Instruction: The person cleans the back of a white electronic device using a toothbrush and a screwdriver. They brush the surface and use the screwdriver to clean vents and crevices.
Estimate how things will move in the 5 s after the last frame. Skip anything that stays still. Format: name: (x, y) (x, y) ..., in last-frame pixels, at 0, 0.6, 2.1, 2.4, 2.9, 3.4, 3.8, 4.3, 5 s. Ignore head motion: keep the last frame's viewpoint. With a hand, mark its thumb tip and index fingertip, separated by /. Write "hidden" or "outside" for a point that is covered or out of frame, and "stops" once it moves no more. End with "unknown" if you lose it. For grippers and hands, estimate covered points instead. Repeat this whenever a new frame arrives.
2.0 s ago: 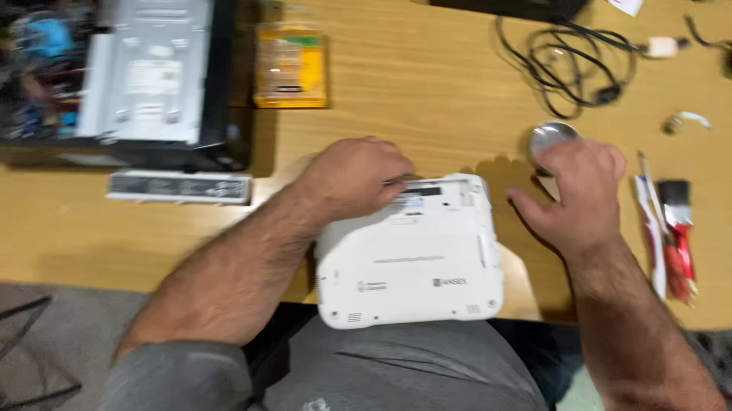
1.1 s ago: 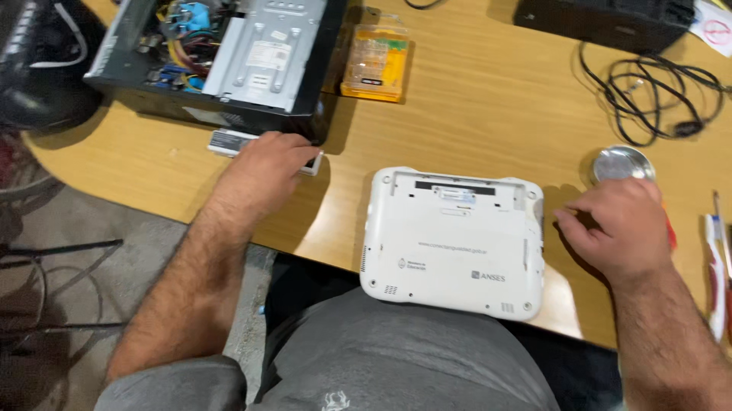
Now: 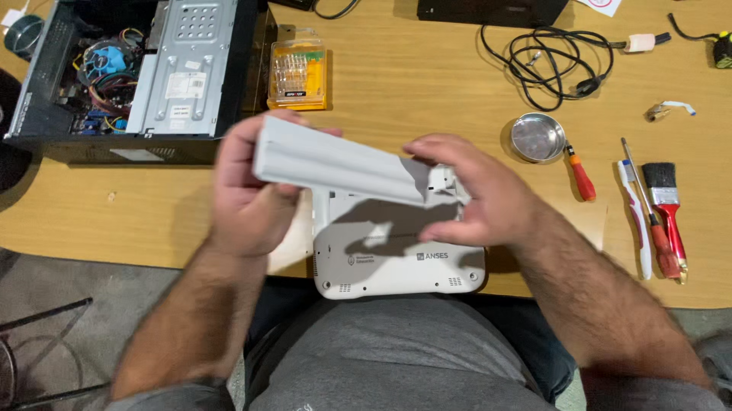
white battery pack: (343, 163) (389, 183) (407, 187) (398, 174) (403, 175) (394, 184) (389, 184) stops
left hand: (292, 190)/(284, 130) (345, 195)/(338, 171) (377, 202)/(377, 163) (361, 181)/(355, 163) (358, 194)/(351, 150) (345, 204)/(352, 185) (343, 201)/(351, 184) (341, 198)/(339, 193) (344, 203)/(352, 185)
right hand: (422, 238)/(409, 148) (425, 198)/(421, 174) (434, 201)/(429, 171) (437, 196)/(430, 161) (443, 198)/(460, 165) (427, 203)/(431, 177) (424, 198)/(432, 178) (421, 200)/(429, 192) (430, 187)/(441, 185)

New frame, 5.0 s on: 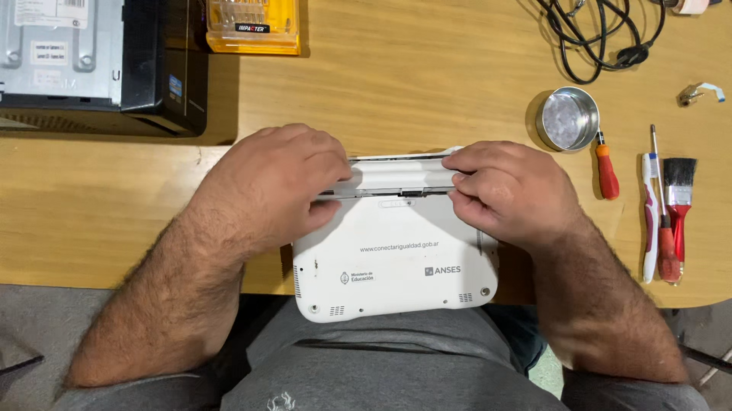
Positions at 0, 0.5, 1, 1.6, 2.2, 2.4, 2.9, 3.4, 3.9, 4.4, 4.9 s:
left hand: (333, 202)/(344, 179) (330, 211)/(343, 176) (307, 203)/(295, 180) (309, 202)/(295, 192) (307, 202)/(295, 192) (305, 202)/(322, 179) (308, 203)/(332, 180) (308, 199)/(338, 169) (349, 205)/(359, 164) (350, 202)/(374, 154) (354, 193)/(372, 155)
right hand: (448, 186)/(463, 185) (445, 182)/(460, 185) (450, 189)/(456, 182) (447, 198)/(467, 186) (447, 194)/(464, 185) (452, 189)/(458, 184) (450, 186)/(454, 181) (452, 188)/(452, 178) (443, 192)/(455, 183) (432, 192)/(442, 172) (448, 186)/(440, 165)

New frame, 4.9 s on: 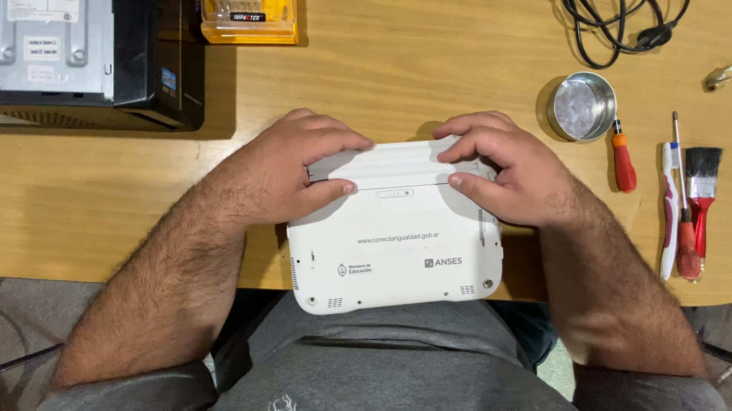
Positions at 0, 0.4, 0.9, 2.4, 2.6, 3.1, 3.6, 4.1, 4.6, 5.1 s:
white netbook: (393, 228) (393, 236) (398, 246) (399, 253) (399, 254) (399, 250) stops
white battery pack: (392, 164) (395, 175) (401, 185) (403, 196) (402, 196) (404, 193) stops
left hand: (353, 187)/(371, 148) (345, 206)/(370, 152) (348, 215)/(364, 168) (323, 205)/(359, 170) (328, 207)/(362, 171) (332, 204)/(365, 170) (332, 204)/(363, 172) (335, 213)/(364, 168) (342, 217)/(365, 170) (338, 199)/(359, 161)
right hand: (451, 180)/(443, 157) (459, 198)/(452, 138) (461, 217)/(453, 167) (483, 204)/(451, 177) (475, 208)/(447, 176) (436, 231)/(435, 172) (419, 228)/(428, 184) (471, 211)/(452, 170) (457, 221)/(446, 175) (467, 225)/(450, 171)

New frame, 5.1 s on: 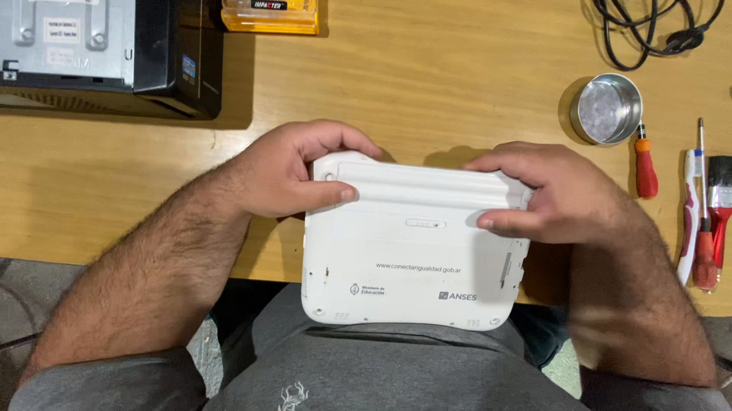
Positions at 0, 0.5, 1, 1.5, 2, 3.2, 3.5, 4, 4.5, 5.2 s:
white netbook: (415, 247) (415, 211) (409, 208) (405, 213) (396, 209) (412, 214) stops
white battery pack: (424, 187) (422, 149) (410, 159) stops
white and pink toothbrush: (691, 217) (691, 217) (691, 217) (691, 217) (694, 209) (390, 252) (406, 261) (376, 249) (382, 264) (388, 254)
left hand: (354, 195)/(377, 157) (348, 141)/(355, 114) (340, 132)/(350, 123) (346, 134)/(354, 119) (350, 139)/(357, 123) (360, 160)/(353, 139) stops
right hand: (482, 225)/(467, 169) (480, 170)/(488, 115) (346, 336)/(311, 238) (463, 283)/(463, 266) (686, 235)/(704, 219) (410, 276)/(371, 248) (423, 286)/(393, 257) (402, 267)/(361, 246) (399, 286)/(378, 276) (408, 281)/(372, 252)

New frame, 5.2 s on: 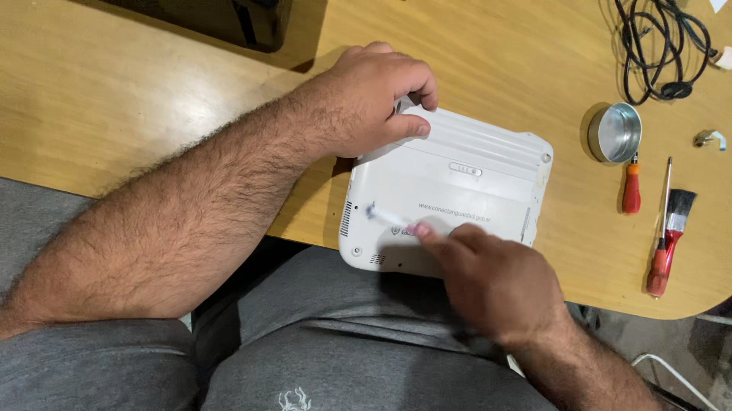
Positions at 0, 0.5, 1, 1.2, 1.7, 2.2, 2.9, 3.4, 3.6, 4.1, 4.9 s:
white and pink toothbrush: (428, 233) (418, 245) (446, 241) (420, 209) (601, 232) (604, 222) stops
small red and orange screwdriver: (631, 184) (631, 184) (631, 184) (631, 184) (631, 184) (635, 176) (452, 238) (433, 222) (431, 226) stops
left hand: (430, 133)/(430, 110) (428, 132)/(429, 110) (424, 121)/(431, 106) (425, 113)/(433, 108) (338, 162)/(354, 117) (357, 162)/(368, 121) (371, 250)/(369, 183) (372, 244)/(361, 186) stops
right hand: (449, 261)/(418, 228) (436, 264)/(407, 238) (469, 260)/(445, 241) (435, 218)/(419, 212) (605, 240)/(610, 229) (638, 192)/(665, 181) (452, 254)/(459, 242) (430, 234)/(426, 214) (435, 238)/(425, 220) stops

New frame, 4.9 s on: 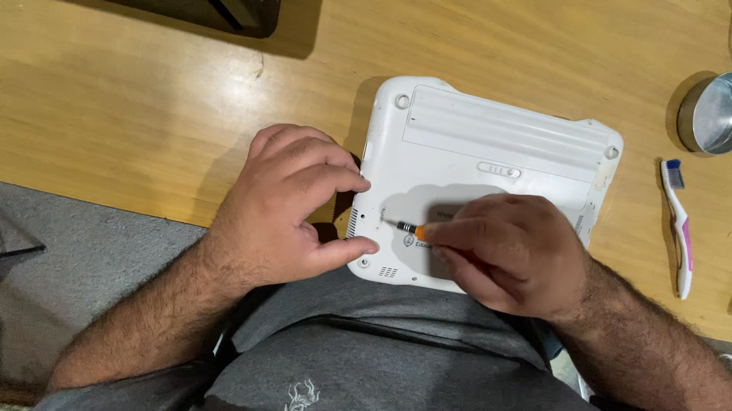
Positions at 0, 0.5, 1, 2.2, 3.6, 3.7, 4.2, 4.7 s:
white and pink toothbrush: (682, 226) (682, 226) (682, 226) (682, 226) (682, 226) (681, 218) (496, 239) (460, 207)
small red and orange screwdriver: (440, 237) (443, 235) (438, 242) (438, 241) (628, 218) (628, 218) (628, 218) hidden
left hand: (380, 251)/(362, 189) (378, 253)/(362, 189) (377, 251)/(361, 188) (339, 212)/(360, 187) (341, 206)/(359, 183) (342, 209)/(359, 185) (342, 277)/(327, 274) (368, 279)/(351, 269)
right hand: (439, 252)/(430, 233) (443, 249)/(432, 230) (436, 254)/(430, 243) (435, 252)/(433, 239) (702, 244)/(715, 228) (680, 243)/(692, 229) (509, 258)/(502, 245) (477, 214)/(467, 200)

